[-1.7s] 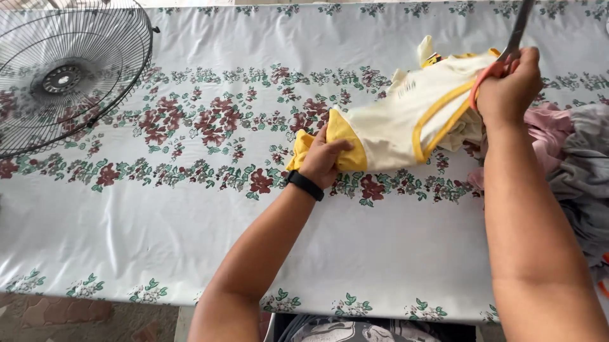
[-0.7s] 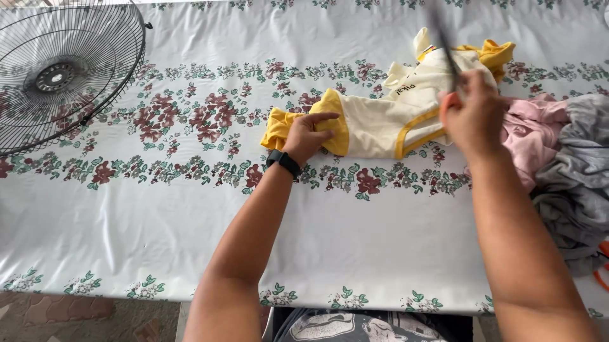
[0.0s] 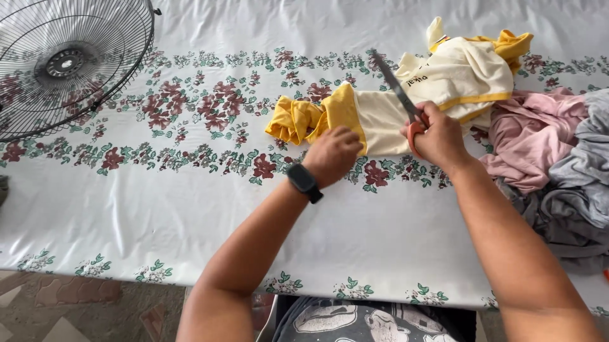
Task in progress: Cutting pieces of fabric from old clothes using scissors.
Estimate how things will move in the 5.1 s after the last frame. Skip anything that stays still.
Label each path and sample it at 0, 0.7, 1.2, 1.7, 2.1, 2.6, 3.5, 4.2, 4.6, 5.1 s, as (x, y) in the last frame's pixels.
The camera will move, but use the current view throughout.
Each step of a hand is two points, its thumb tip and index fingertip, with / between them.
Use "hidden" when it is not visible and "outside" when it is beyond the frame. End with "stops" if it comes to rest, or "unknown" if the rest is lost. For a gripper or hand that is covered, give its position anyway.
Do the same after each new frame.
orange-handled scissors: (412, 111) (378, 140) (372, 133) (410, 159) (382, 177) (377, 165) (378, 175) (384, 172) (380, 177) (385, 169)
left hand: (360, 152)/(355, 153) (349, 154)/(351, 160) (363, 147)/(355, 156) (363, 125)/(362, 129) (359, 109)/(356, 111) (356, 108)/(355, 111) (366, 122)/(364, 125) (369, 127)/(369, 131) (367, 121)/(361, 126) (369, 129)/(366, 133)
right hand: (404, 129)/(412, 113) (375, 156)/(373, 141) (375, 144)/(374, 132) (393, 163)/(389, 154) (379, 174)/(363, 198) (370, 155)/(356, 177) (366, 171)/(373, 197) (374, 170)/(372, 190) (368, 176)/(370, 196) (377, 162)/(376, 186)

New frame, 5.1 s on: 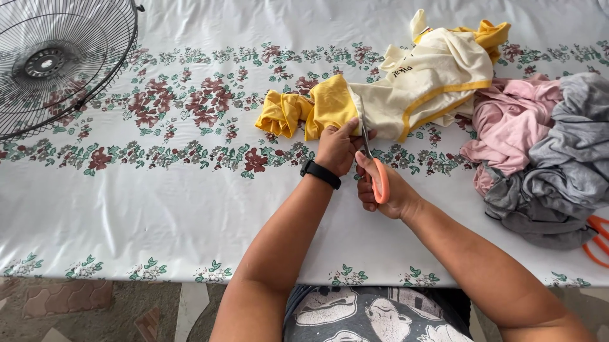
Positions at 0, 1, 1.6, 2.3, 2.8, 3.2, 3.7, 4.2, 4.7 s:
orange-handled scissors: (369, 156) (370, 155) (373, 149) (374, 151) (371, 151) (374, 150) (374, 149) stops
yellow sleeve: (310, 110) (311, 110) (316, 113) (329, 124) (326, 120) stops
left hand: (353, 119)/(351, 124) (356, 124)/(349, 126) (359, 135)/(352, 146) (352, 70)/(328, 88) (343, 74)/(339, 75) (343, 80)/(345, 59) (344, 77)/(346, 56) (345, 84)/(351, 58) (346, 87)/(356, 58)

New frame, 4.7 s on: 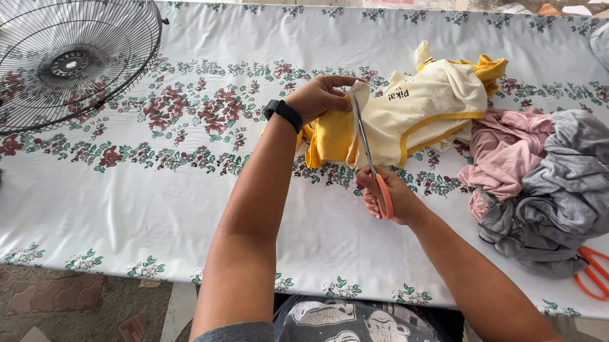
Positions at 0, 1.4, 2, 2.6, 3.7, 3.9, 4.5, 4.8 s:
orange-handled scissors: (370, 163) (372, 158) (371, 156) (370, 159) (376, 156) (376, 153) (387, 143) (377, 140)
cream shirt with yellow collar: (417, 107) (418, 107) (418, 108) (418, 108) (423, 108) (422, 108) (427, 109) (431, 108)
yellow sleeve: (327, 136) (328, 144) (329, 151) (327, 154) (335, 161) (332, 161) (323, 132) (339, 164)
left hand: (347, 109)/(358, 83) (356, 127)/(374, 87) (359, 134)/(378, 101) (359, 139)/(382, 114) (371, 149)/(375, 142) (364, 145)/(373, 137) (321, 127)/(319, 102) (347, 151)/(356, 139)
right hand: (359, 173)/(357, 180) (358, 169)/(359, 172) (355, 169)/(360, 175) (358, 173)/(358, 174) (364, 169)/(358, 170) (364, 166)/(364, 170) (354, 162)/(371, 147) (349, 165)/(355, 148)

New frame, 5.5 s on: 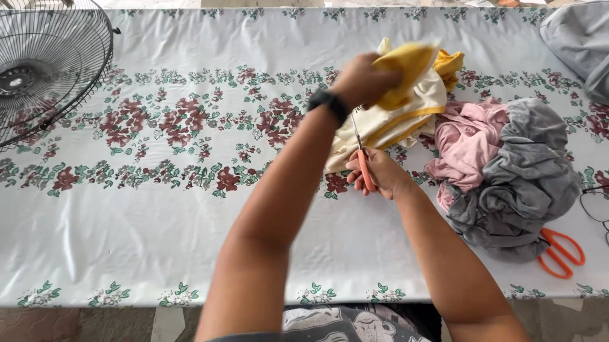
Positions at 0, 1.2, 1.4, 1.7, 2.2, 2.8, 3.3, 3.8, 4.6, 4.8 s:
orange-handled scissors: (361, 149) (387, 134) (399, 129) (404, 125) (395, 135) (383, 131) (394, 124) (432, 112) (373, 108) (377, 108)
cream shirt with yellow collar: (385, 119) (390, 114) (392, 118) (364, 135) (355, 145) (336, 148) (321, 113) (323, 129) (332, 157) (335, 152)
yellow sleeve: (404, 71) (446, 61) stops
bunch of cream fabric strips: hidden hidden hidden (415, 99) (415, 99) (403, 108) (390, 122) (397, 116) (407, 109) (407, 109)
left hand: (399, 73)/(393, 70) (350, 176)/(353, 157) (331, 164)/(336, 164) (307, 161)/(305, 162) (323, 146)/(327, 144) (328, 148)/(312, 128) (323, 128)/(326, 104) (324, 191)/(326, 192) (327, 109)/(326, 104) (330, 105)/(332, 100)
right hand: (349, 164)/(351, 163) (383, 147)/(384, 152) (394, 146)/(396, 142) (402, 139)/(410, 127) (393, 149)/(398, 148) (376, 151)/(382, 145) (371, 145)/(395, 136) (427, 129)/(440, 114) (349, 119)/(362, 119) (370, 107)/(364, 112)

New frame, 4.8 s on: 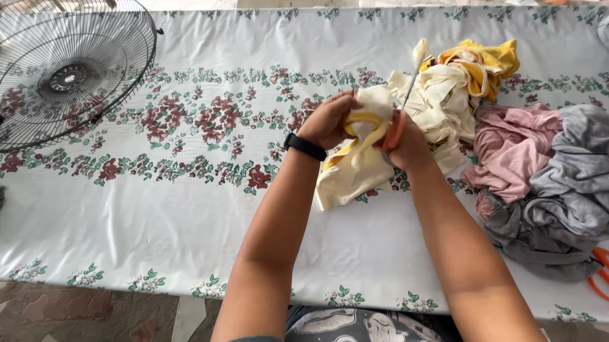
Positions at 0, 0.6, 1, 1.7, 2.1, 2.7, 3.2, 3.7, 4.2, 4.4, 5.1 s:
orange-handled scissors: (402, 109) (437, 80) (398, 136) (394, 159) (407, 158) (418, 146) (416, 152) (412, 153) (443, 177) (444, 181) (428, 175)
cream shirt with yellow collar: (357, 152) (363, 116) (359, 125) (357, 124) (359, 125) (359, 122) (360, 122) (360, 122) (356, 114) stops
left hand: (355, 105)/(357, 99) (331, 88)/(321, 52) (353, 163)/(343, 124) (314, 155)/(309, 114) (358, 189)/(359, 184) (391, 195)/(395, 204) (366, 157)/(369, 168) (382, 160)/(383, 168) (359, 151)/(368, 152) (359, 148)/(367, 147) (369, 162)/(372, 150)
right hand: (395, 108)/(388, 113) (410, 90)/(418, 80) (385, 161)/(399, 153) (391, 188)/(394, 175) (401, 190)/(405, 173) (409, 176)/(412, 158) (406, 180)/(408, 164) (402, 185)/(402, 162) (453, 203)/(443, 194) (456, 205)/(439, 194) (439, 200)/(413, 181)

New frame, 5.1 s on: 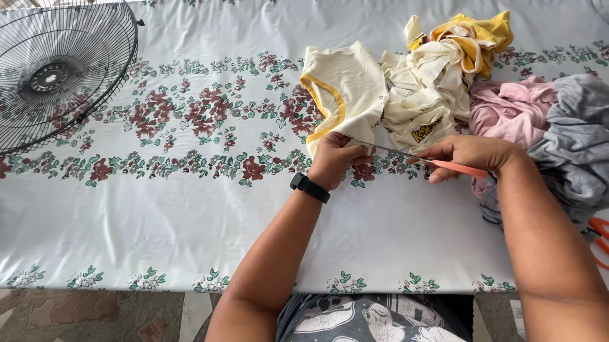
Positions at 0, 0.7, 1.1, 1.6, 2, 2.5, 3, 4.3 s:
orange-handled scissors: (423, 159) (419, 158) (424, 158) (426, 158) (450, 152) (451, 147) (438, 147) (381, 163)
cream shirt with yellow collar: (348, 99) (349, 100) (349, 99) (348, 95) (347, 104) (353, 111) (354, 109) (346, 86)
small cream fabric scrap: hidden hidden hidden (380, 154) (394, 188) (406, 258) stops
left hand: (363, 149)/(366, 136) (370, 154)/(370, 143) (371, 152)/(370, 146) (372, 153)/(368, 128) (388, 184)/(379, 132) (376, 192)/(400, 190) (347, 139)/(338, 131) (339, 113)/(347, 98)
right hand: (436, 183)/(409, 165) (432, 183)/(405, 165) (433, 183)/(407, 163) (438, 183)/(413, 165) (458, 179)/(432, 157) (455, 168)/(436, 154) (439, 165)/(426, 157) (380, 168)/(373, 182)

